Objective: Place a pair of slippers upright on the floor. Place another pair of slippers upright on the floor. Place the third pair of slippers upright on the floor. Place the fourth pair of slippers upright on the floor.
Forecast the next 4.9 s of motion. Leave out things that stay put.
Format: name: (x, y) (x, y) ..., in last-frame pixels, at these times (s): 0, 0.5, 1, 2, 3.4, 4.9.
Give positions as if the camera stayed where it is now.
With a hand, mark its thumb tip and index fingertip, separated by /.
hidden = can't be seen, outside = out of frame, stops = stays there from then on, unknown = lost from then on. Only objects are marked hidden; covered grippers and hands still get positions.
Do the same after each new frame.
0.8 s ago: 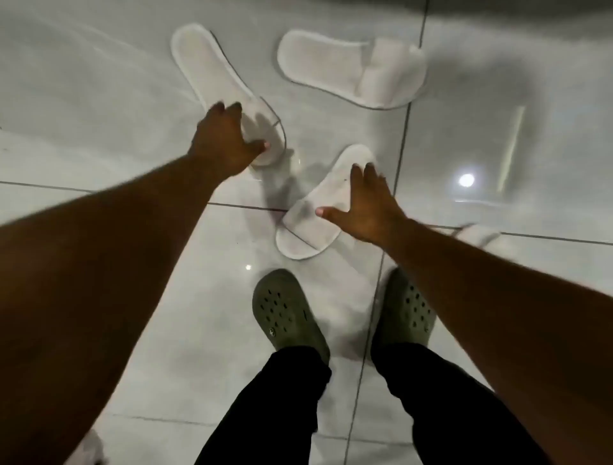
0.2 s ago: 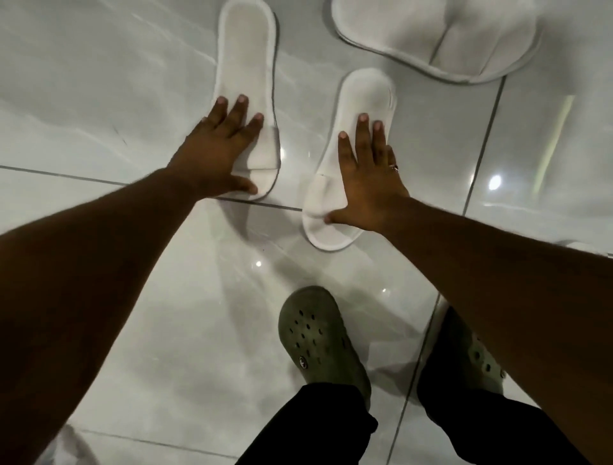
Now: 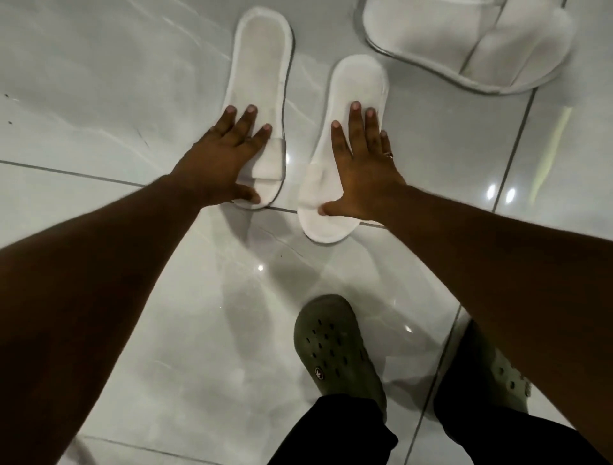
white slipper: (257, 105) (256, 122) (256, 122) (256, 122) (124, 79) hidden
white slipper: (343, 149) (335, 136) (335, 136) (335, 136) (190, 96) hidden
white slipper: (467, 40) (467, 40) (457, 29) (541, 158) hidden outside
left hand: (258, 199)/(265, 124) (260, 189)/(261, 114) (535, 75)/(481, 13) (507, 235)/(550, 183) (111, 160)/(117, 88) (602, 243)/outside
right hand: (318, 212)/(338, 119) (340, 185)/(374, 107) (605, 291)/outside (602, 268)/outside (190, 171)/(182, 94) outside

